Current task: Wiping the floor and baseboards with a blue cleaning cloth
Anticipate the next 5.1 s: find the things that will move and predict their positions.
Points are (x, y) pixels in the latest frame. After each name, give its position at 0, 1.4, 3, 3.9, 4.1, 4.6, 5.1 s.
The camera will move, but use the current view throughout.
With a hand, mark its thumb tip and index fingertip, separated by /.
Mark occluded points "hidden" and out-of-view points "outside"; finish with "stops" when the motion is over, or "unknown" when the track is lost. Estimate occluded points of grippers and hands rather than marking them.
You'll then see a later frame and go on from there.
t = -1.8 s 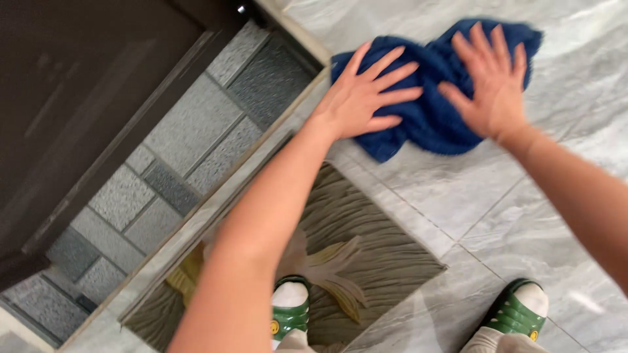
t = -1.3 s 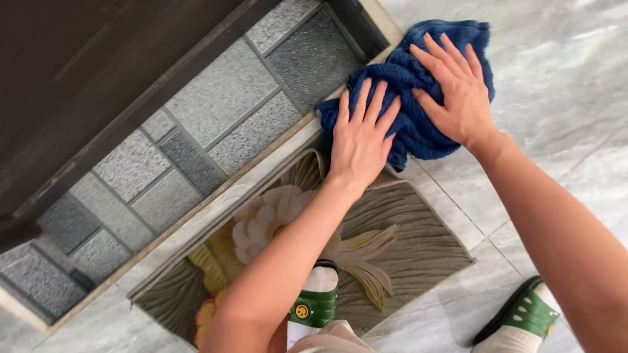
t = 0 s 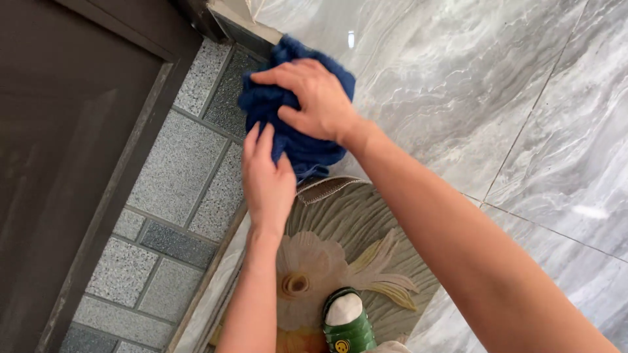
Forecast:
blue cleaning cloth: (297, 110) (439, 132) hidden outside outside outside (570, 99)
left hand: (280, 156)/(269, 124) (425, 145)/(432, 108) (475, 130)/(453, 100) (520, 125)/(511, 92) (520, 126)/(510, 93) stops
right hand: (286, 113)/(257, 76) (430, 120)/(469, 94) unknown

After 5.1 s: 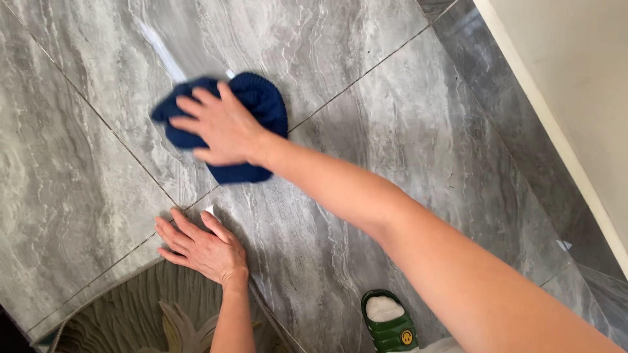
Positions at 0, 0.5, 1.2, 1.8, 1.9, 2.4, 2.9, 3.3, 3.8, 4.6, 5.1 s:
blue cleaning cloth: (228, 126) (390, 52) (480, 177) (252, 146) (208, 191) (315, 124) (227, 203) (295, 341) (294, 220) outside (410, 268)
left hand: (206, 211)/(172, 209) (206, 211)/(175, 208) (196, 215)/(171, 212) (198, 272)/(162, 273) (223, 290)/(183, 303) (169, 279)/(129, 293) (176, 288)/(130, 292) (188, 291)/(138, 291) (195, 302)/(145, 292) (189, 301)/(146, 270) (202, 280)/(196, 271)
right hand: (201, 150)/(178, 111) (362, 61)/(381, 13) (442, 171)/(464, 140) (205, 158)/(200, 120) (181, 222)/(155, 191) (279, 135)/(270, 112) (188, 231)/(164, 213) outside/(254, 346) (252, 227)/(258, 187) outside (376, 272)/(384, 239)

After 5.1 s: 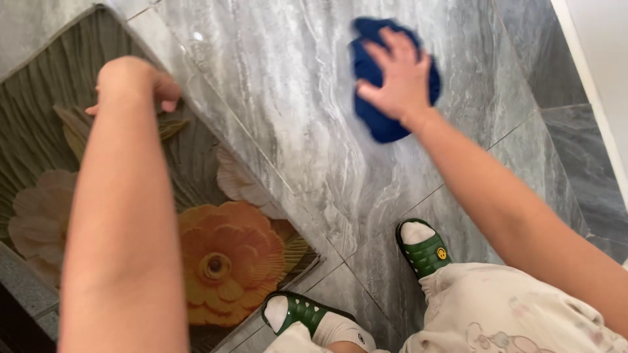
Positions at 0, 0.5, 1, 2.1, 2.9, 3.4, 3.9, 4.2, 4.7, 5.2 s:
blue cleaning cloth: (394, 78) (405, 158) (468, 69) (485, 88) (549, 231) (562, 245) (585, 199) (600, 232) (588, 213) (591, 203)
left hand: (167, 104)/(160, 107) (317, 96)/(287, 61) (402, 86)/(360, 63) (411, 123)/(358, 68) (407, 122)/(362, 70) (411, 121)/(362, 70) (415, 119)/(364, 69) (416, 119)/(364, 67) (414, 119)/(363, 67) (408, 118)/(363, 67)
right hand: (360, 90)/(369, 48) (372, 169)/(382, 128) (436, 65)/(462, 29) (464, 79)/(491, 48) (550, 211)/(583, 220) (566, 242)/(609, 235) (570, 199)/(624, 184) (598, 233)/outside (580, 218)/(620, 210) (579, 199)/(626, 192)

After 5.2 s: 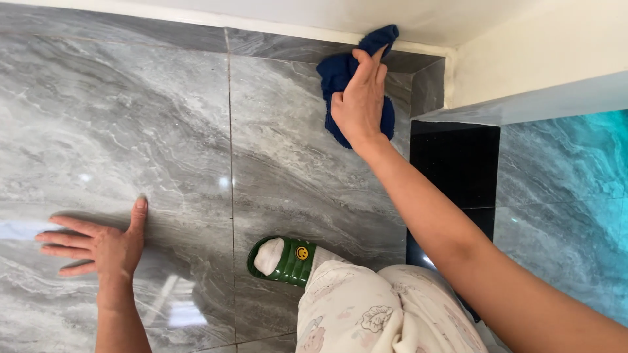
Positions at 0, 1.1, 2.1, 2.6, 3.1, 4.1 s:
blue cleaning cloth: (355, 90) (279, 81) (347, 136) (369, 129) (384, 61) (440, 28)
left hand: (145, 204)/(49, 224) (235, 124)/(204, 86) (348, 124)/(333, 94) (331, 132)/(319, 127) (344, 71)/(320, 76) (385, 76)/(363, 81)
right hand: (347, 93)/(363, 54) (255, 115)/(238, 65) (385, 134)/(371, 140) (401, 111)/(405, 98) (398, 16)/(439, 4) outside

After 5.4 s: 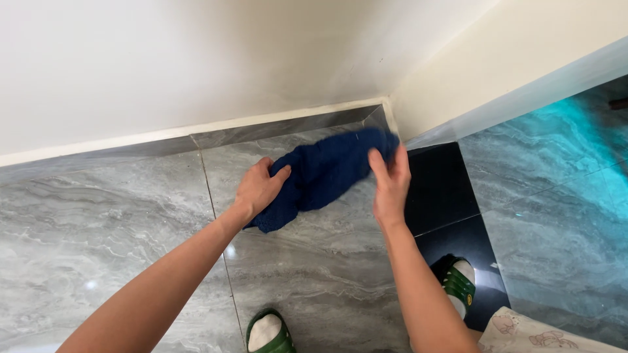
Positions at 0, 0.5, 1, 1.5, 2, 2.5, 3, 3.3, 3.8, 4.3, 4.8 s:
blue cleaning cloth: (319, 175) (309, 180) (324, 175) (337, 178) (353, 193) (350, 203) (324, 188) (301, 193) (321, 196) (193, 236) (332, 204)
left hand: (288, 167)/(275, 172) (298, 178)/(287, 176) (315, 182)/(304, 184) (338, 199)/(317, 190) (322, 238)/(353, 207) (312, 241)/(343, 212) (299, 255)/(324, 226) (296, 259)/(314, 232) (282, 246)/(308, 221) (201, 293)/(195, 272) (315, 243)/(320, 221)
right hand: (372, 152)/(378, 138) (342, 141)/(353, 122) (345, 127)/(361, 105) (358, 138)/(364, 111) (385, 171)/(391, 139) (392, 186)/(398, 164) (297, 157)/(301, 143) (273, 175)/(271, 152) (328, 153)/(329, 134) (173, 207)/(148, 190) (336, 179)/(337, 157)

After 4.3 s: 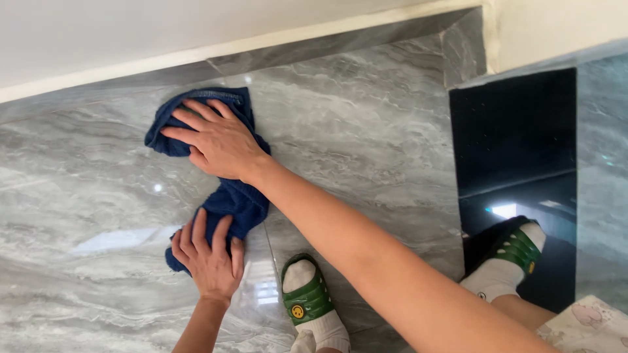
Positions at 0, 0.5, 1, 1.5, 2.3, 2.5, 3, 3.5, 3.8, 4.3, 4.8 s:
blue cleaning cloth: (224, 178) (383, 151) (507, 160) (554, 149) (376, 154) (303, 167) (209, 178) (97, 273) (161, 350) outside outside
left hand: (236, 236)/(229, 217) (358, 195)/(365, 170) (452, 205)/(483, 188) (523, 207)/(552, 177) (397, 217)/(380, 193) (329, 226)/(305, 205) (235, 238)/(199, 222) (186, 278)/(140, 298) (232, 337)/outside outside outside
right hand: (200, 146)/(171, 126) (392, 119)/(397, 89) (543, 115)/(560, 84) (558, 118)/(554, 85) (343, 122)/(326, 96) (280, 133)/(254, 113) (183, 131)/(155, 105) (56, 265)/(3, 266) (132, 352)/outside outside outside

